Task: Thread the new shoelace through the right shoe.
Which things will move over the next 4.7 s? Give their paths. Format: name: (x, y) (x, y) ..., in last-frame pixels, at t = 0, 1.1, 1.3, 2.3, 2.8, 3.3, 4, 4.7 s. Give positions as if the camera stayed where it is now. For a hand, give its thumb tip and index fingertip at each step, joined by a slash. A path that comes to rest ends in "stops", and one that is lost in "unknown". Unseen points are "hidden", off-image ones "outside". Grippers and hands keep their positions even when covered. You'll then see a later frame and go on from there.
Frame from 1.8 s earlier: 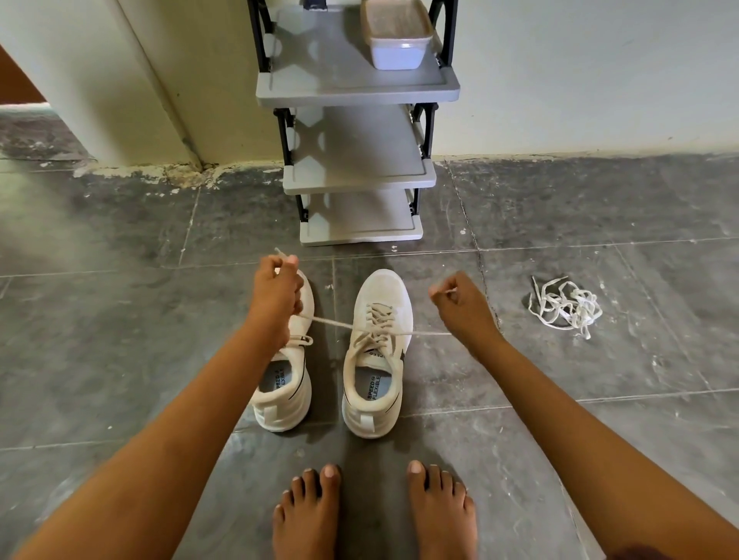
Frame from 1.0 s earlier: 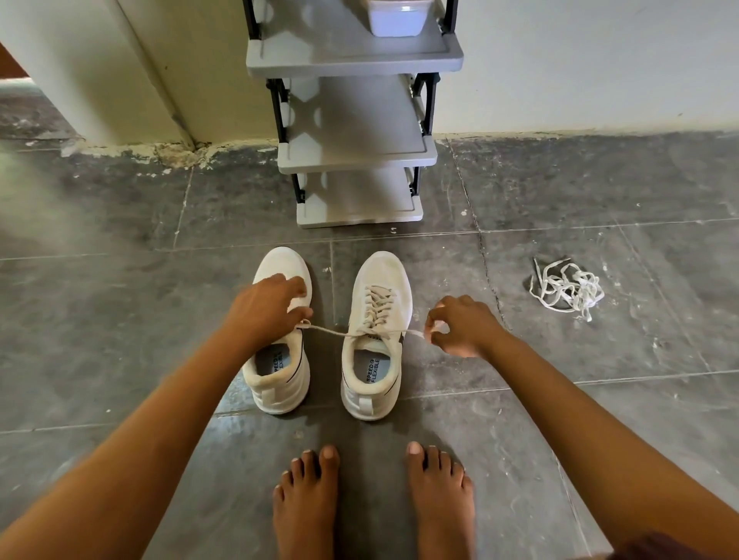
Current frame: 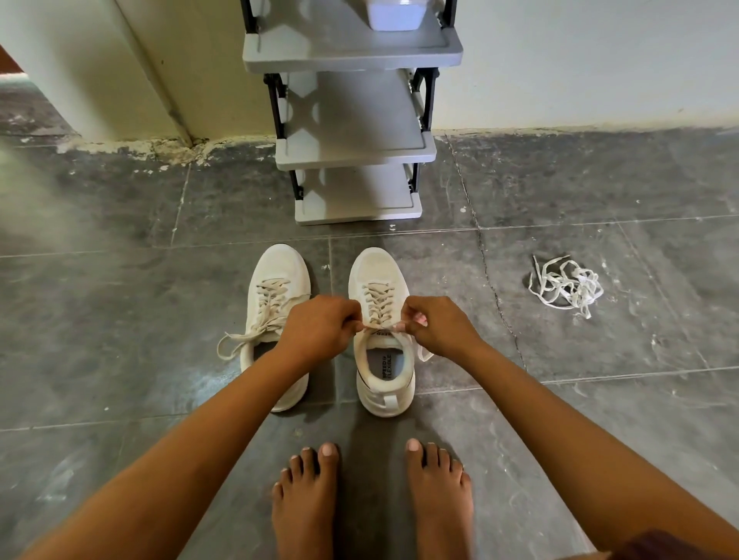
cream shoelace: (379, 321) (373, 310) (373, 304) (376, 309) stops
left hand: (364, 316)/(359, 318) (353, 289)/(365, 297) (362, 306)/(374, 299) (373, 317)/(383, 308) (368, 299)/(372, 300) (383, 328)/(380, 326) (379, 322)/(373, 301) (364, 290)/(369, 289)
right hand: (397, 325)/(407, 324) (387, 289)/(379, 300) (384, 300)/(368, 301) (376, 313)/(381, 306) (373, 322)/(384, 314) (381, 310)/(393, 310) (388, 310)/(395, 307) (380, 298)/(393, 301)

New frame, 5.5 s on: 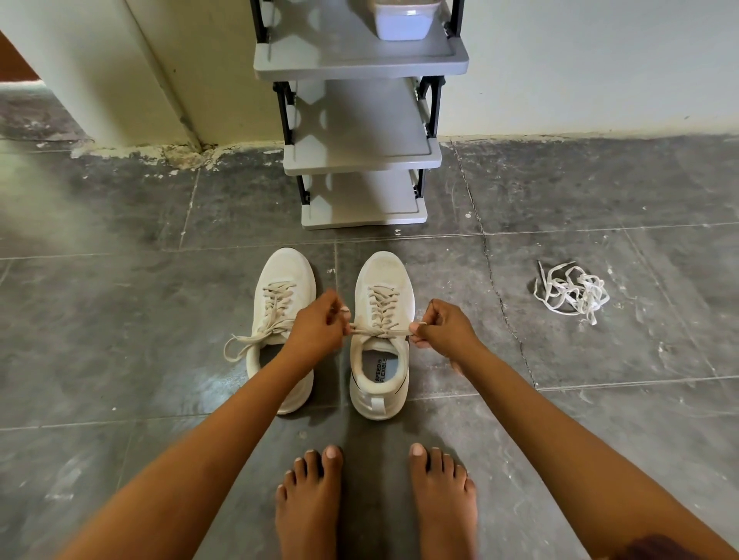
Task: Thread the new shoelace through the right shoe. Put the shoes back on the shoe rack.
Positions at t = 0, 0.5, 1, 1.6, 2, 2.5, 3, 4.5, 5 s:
white sneaker (right foot): (381, 334) (381, 334) (381, 334) (381, 334) (381, 334) (379, 332) (381, 305) outside outside
white sneaker (left foot): (278, 324) (278, 324) (278, 324) (278, 324) (278, 324) (285, 329) (301, 310) outside outside
cream shoelace: (381, 327) (382, 330) (381, 329) (381, 329) (371, 329) (375, 327) (379, 289) outside outside
left hand: (341, 310)/(346, 315) (349, 324)/(349, 318) (337, 315)/(343, 316) (322, 318)/(333, 323) (291, 321)/(296, 313) (292, 382)/(296, 359) (305, 380)/(310, 347) outside outside
right hand: (412, 325)/(425, 324) (422, 329)/(432, 327) (418, 327)/(425, 320) (421, 331)/(419, 327) (369, 346)/(378, 349) (363, 395)/(364, 374) (371, 389)/(381, 365) outside outside

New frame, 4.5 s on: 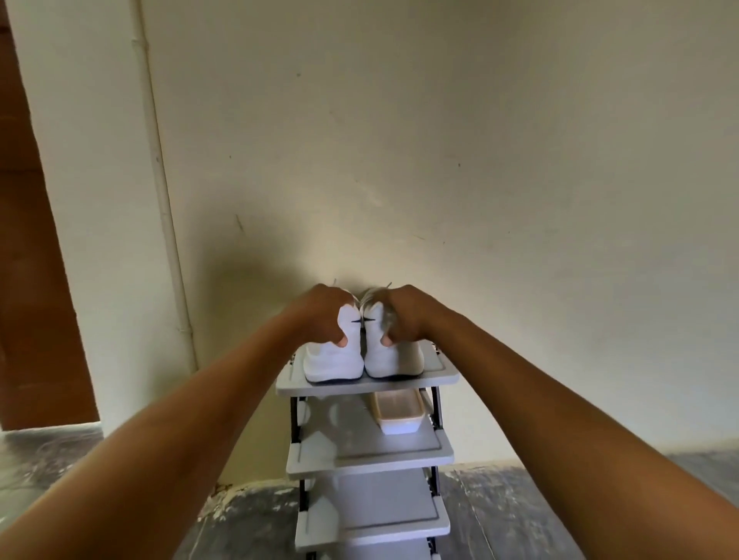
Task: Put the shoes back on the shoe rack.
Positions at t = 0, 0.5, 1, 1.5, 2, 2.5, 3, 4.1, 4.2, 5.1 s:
white sneaker (right foot): (393, 339) (391, 336) (389, 323) (389, 323) hidden hidden hidden hidden hidden hidden
white sneaker (left foot): (335, 344) (336, 329) (332, 328) (332, 328) hidden hidden hidden hidden hidden hidden
cream shoelace: (375, 293) (405, 296) (405, 296) (405, 296) hidden hidden hidden hidden hidden hidden
translucent white plastic container: (400, 418) (400, 418) (401, 415) (399, 440) outside outside outside outside outside outside
yellow-rimmed plastic lid: (398, 404) (398, 404) (399, 403) (399, 425) outside outside outside outside stops
left hand: (345, 340)/(353, 301) (352, 366)/(356, 338) (394, 430)/(383, 389) (388, 453)/(380, 434) outside outside outside outside outside outside
right hand: (384, 340)/(370, 301) (407, 371)/(403, 333) (421, 468)/(429, 429) (422, 486)/(424, 451) outside outside outside outside outside outside

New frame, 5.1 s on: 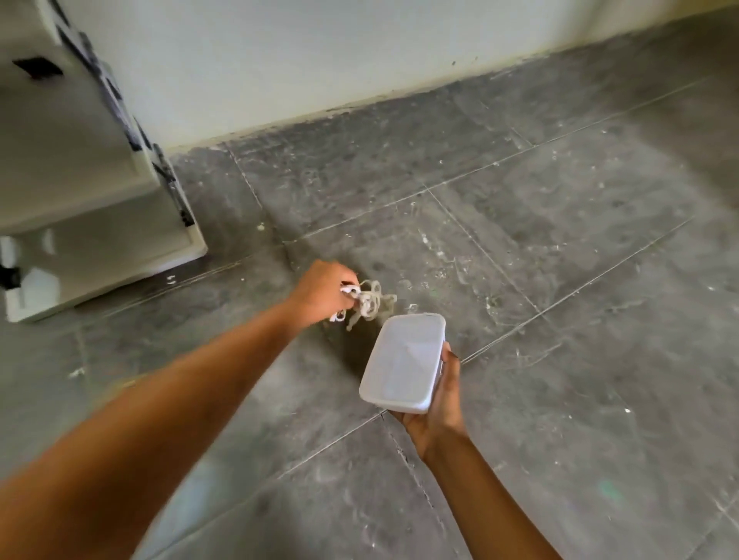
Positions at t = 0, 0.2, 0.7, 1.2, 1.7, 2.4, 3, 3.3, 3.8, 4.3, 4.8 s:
bundle of white shoelaces: (364, 301) (286, 261) (51, 379) (97, 384) (130, 386) (214, 391) (137, 412) (138, 404) (124, 378) (83, 396) (71, 425)
translucent white plastic container: (404, 364) (353, 348) (179, 359) (164, 356) (170, 367) (225, 381) (184, 388) (181, 381) (153, 365) (144, 369) (132, 403)
yellow-rimmed plastic lid: (134, 436) (134, 436) (134, 436) (134, 436) (134, 436) (134, 421) (123, 389) (147, 381) (139, 364) (130, 369) (118, 405)
left hand: (347, 298)/(356, 295) (268, 270)/(276, 269) (114, 370)/(119, 367) (119, 373)/(166, 329) (72, 370)/(78, 362) (140, 432)/(127, 432) (138, 429)/(149, 343) (162, 433)/(170, 351) (79, 421)/(114, 380) (97, 423)/(118, 411) (55, 332)/(106, 367)
right hand: (440, 346)/(408, 343) (389, 323)/(358, 327) (220, 318)/(162, 329) (194, 321)/(141, 334) (203, 336)/(156, 346) (275, 549)/(281, 543) (194, 346)/(159, 363) (201, 343)/(165, 361) (203, 327)/(156, 334) (188, 323)/(151, 348) (163, 317)/(129, 369)

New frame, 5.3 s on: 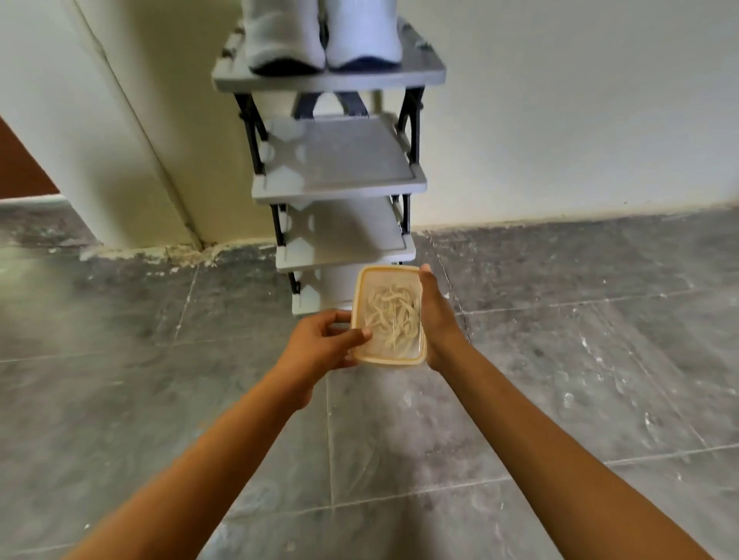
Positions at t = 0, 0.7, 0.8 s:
bundle of white shoelaces: (391, 315) (357, 141) (361, 142)
translucent white plastic container: (390, 316) (358, 152) (361, 152)
yellow-rimmed plastic lid: (390, 314) (356, 133) (361, 135)
left hand: (369, 331)/(366, 325) (336, 144)/(332, 148) (342, 143)/(336, 148)
right hand: (420, 265)/(386, 290) (381, 215)/(395, 175) (382, 218)/(395, 176)

